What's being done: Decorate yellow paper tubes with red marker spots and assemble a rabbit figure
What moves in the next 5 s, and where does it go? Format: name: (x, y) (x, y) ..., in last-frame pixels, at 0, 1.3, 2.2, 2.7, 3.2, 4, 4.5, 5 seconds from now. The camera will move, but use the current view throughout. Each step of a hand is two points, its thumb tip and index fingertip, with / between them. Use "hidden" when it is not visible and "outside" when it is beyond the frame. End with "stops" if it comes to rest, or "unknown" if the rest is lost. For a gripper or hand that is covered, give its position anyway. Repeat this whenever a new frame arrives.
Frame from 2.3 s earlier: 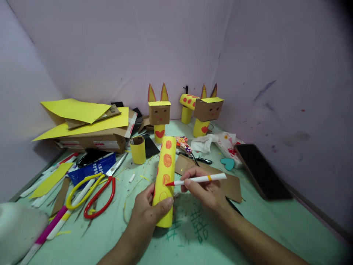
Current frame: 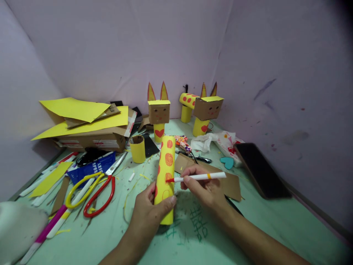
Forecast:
right hand: (184, 177)/(182, 180) (183, 180)/(181, 182) (185, 172)/(184, 178) (185, 173)/(184, 178) (183, 177)/(182, 182) (184, 176)/(183, 182) (187, 170)/(186, 176) (185, 173)/(183, 178)

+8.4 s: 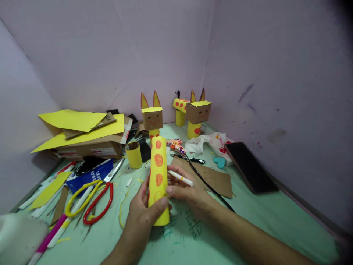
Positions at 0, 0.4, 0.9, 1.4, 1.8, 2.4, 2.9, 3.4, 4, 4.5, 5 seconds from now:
long yellow paper tube with red spots: (159, 180) (166, 173) (162, 172) stops
white marker with red tip: (179, 177) (182, 175) (181, 177) (190, 185) (189, 184) (188, 182) (186, 185) (188, 182) (186, 184) (188, 181) (189, 180)
left hand: (171, 195)/(155, 174) (175, 207)/(166, 178) (174, 203)/(169, 193) (170, 198)/(167, 196) stops
right hand: (165, 191)/(166, 170) (168, 187)/(169, 170) (166, 184)/(168, 167) (178, 181)/(171, 183) (176, 180)/(173, 188) (176, 180)/(173, 189) (174, 181)/(171, 191) (175, 179)/(173, 189) (174, 181)/(173, 192) (175, 179)/(173, 188) (176, 176)/(174, 185)

